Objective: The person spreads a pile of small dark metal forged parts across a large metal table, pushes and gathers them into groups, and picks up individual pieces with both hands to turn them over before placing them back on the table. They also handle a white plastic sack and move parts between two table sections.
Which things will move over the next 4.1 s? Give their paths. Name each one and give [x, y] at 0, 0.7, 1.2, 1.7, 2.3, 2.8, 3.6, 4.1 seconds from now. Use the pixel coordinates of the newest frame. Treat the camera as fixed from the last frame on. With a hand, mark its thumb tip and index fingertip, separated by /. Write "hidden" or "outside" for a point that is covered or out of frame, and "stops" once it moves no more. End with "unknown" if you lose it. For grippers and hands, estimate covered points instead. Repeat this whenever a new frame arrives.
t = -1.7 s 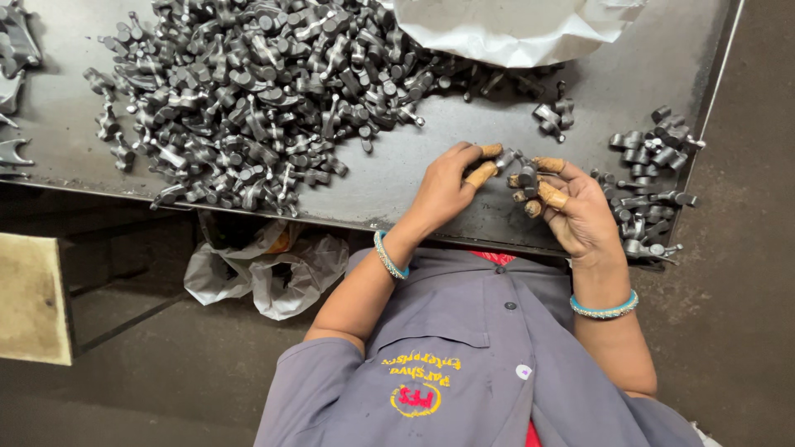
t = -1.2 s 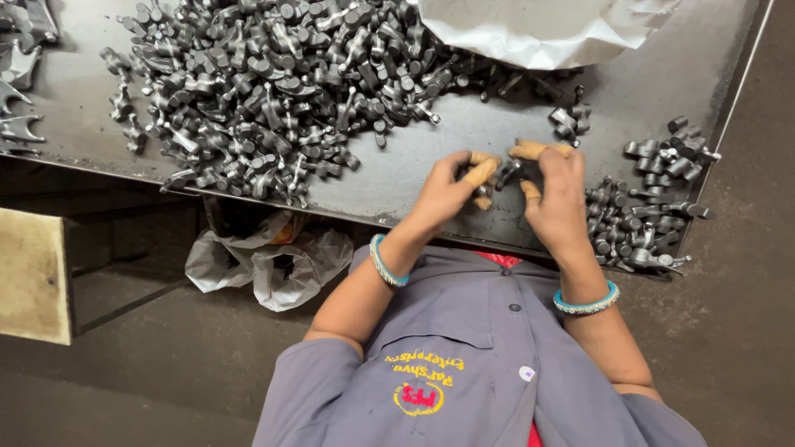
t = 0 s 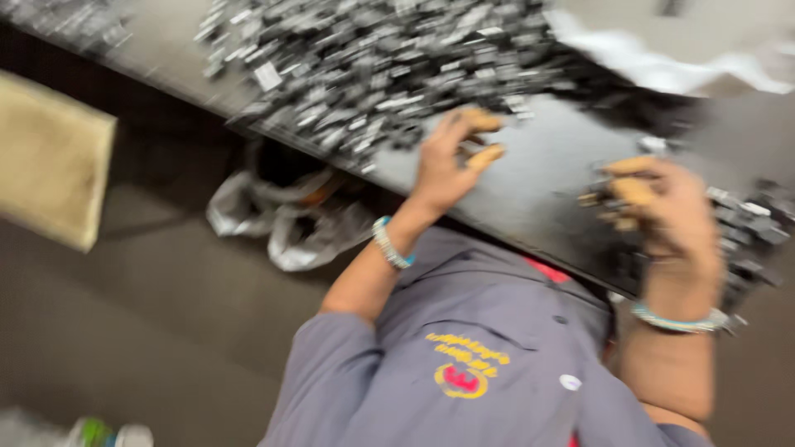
heap of dark metal parts: [292, 106] [297, 88] [316, 90] [401, 122] [551, 125] [581, 126] stops
heap of dark metal parts: hidden hidden hidden [356, 81] [356, 81] [371, 95] [508, 130] [496, 130]
left hand: [502, 149]/[498, 122] [278, 127]/[222, 18] [307, 126]/[275, 57] [391, 171]/[354, 117] [515, 153]/[516, 84] [359, 149]/[322, 73] [478, 144]/[456, 103] [461, 154]/[449, 109]
right hand: [626, 181]/[616, 169] [361, 178]/[338, 138] [349, 162]/[330, 144] [447, 189]/[417, 176] [573, 167]/[551, 153] [411, 159]/[387, 108] [542, 181]/[558, 145] [522, 184]/[527, 164]

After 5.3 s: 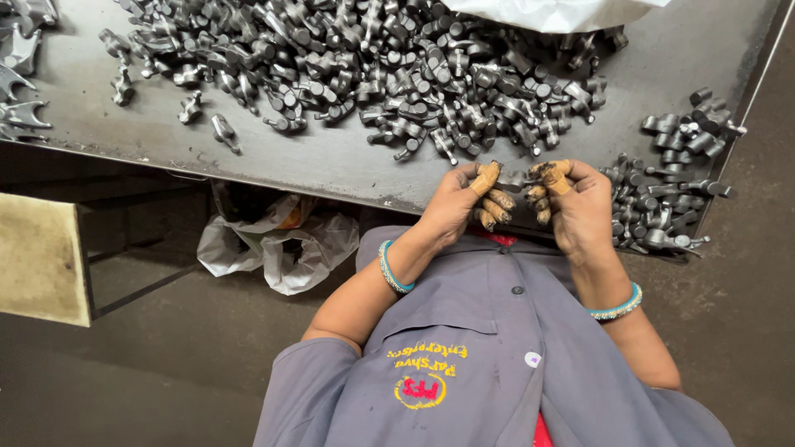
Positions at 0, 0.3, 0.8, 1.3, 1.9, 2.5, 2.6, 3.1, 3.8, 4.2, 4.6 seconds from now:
handful of dark metal parts: [507, 189] [485, 198] [485, 208] [483, 212] [482, 206] stops
dark metal forged part: hidden hidden [541, 150] [555, 178] hidden hidden hidden hidden hidden hidden hidden
dark metal forged part: hidden hidden hidden hidden [533, 156] [541, 166] [541, 180] hidden hidden hidden hidden
dark metal forged part: hidden hidden hidden hidden hidden hidden hidden [545, 143] [527, 184] hidden hidden
left hand: [492, 168]/[501, 178] [484, 160]/[502, 171] [496, 175]/[510, 181] [498, 181]/[517, 184] [479, 169]/[503, 189] [485, 172]/[504, 185] [488, 171]/[507, 185] [477, 171]/[497, 185] [475, 167]/[501, 186] [465, 163]/[502, 181] [463, 160]/[500, 182]
right hand: [548, 169]/[541, 172] [519, 163]/[538, 140] [546, 162]/[566, 140] [574, 173]/[561, 164] [531, 171]/[543, 165] [535, 173]/[551, 159] [557, 174]/[559, 166] [534, 161]/[550, 132] [544, 190]/[537, 166] [528, 142]/[522, 110] [536, 187]/[537, 149]

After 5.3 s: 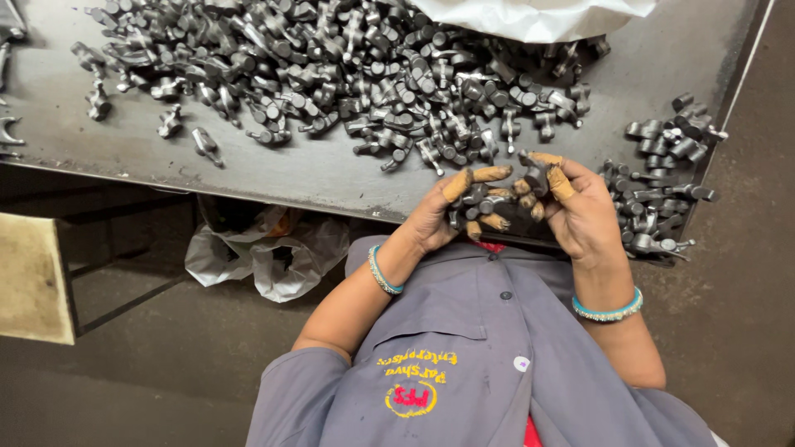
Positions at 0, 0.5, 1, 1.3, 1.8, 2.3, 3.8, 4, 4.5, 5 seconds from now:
handful of dark metal parts: [473, 206] [492, 150] hidden hidden hidden hidden hidden hidden hidden hidden
dark metal forged part: hidden hidden [505, 134] [515, 161] [524, 169] [520, 191] hidden hidden hidden hidden
handful of dark metal parts: hidden hidden hidden hidden hidden [471, 181] [455, 182] [477, 183] [466, 188] [463, 194]
dark metal forged part: hidden hidden hidden hidden hidden hidden hidden hidden [506, 140] [548, 166]
left hand: [461, 177]/[498, 178] [478, 107]/[520, 107] outside [493, 138]/[492, 105] [496, 189]/[488, 147] [493, 178]/[497, 167] [485, 188]/[463, 156] [498, 166]/[488, 151] [451, 147]/[489, 169] [442, 148]/[493, 174]
right hand: [553, 166]/[533, 158] [521, 158]/[526, 118] [500, 152]/[508, 137] [527, 174]/[536, 146] [535, 181]/[551, 154] [542, 179]/[538, 171] [544, 182]/[557, 166] [539, 179]/[549, 164] [529, 154]/[510, 130] [549, 177]/[563, 156]

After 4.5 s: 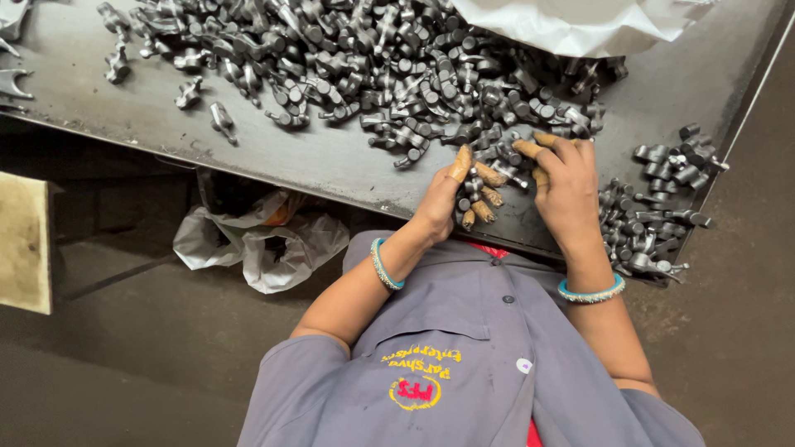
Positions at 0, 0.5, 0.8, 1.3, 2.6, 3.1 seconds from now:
handful of dark metal parts: [471, 195] [467, 200] [481, 202] [448, 192] [477, 200] [435, 188]
dark metal forged part: [515, 151] [553, 181] [520, 177] hidden hidden hidden
dark metal forged part: hidden hidden hidden [534, 153] [542, 185] [687, 142]
left hand: [460, 152]/[494, 179] [452, 153]/[498, 184] [473, 161]/[508, 177] [457, 194]/[459, 168] [484, 185]/[492, 172] [456, 178]/[458, 159]
right hand: [536, 167]/[520, 143] [553, 192]/[568, 173] [534, 184]/[534, 172] [552, 161]/[557, 145] [561, 185]/[553, 167] [698, 146]/[713, 140]

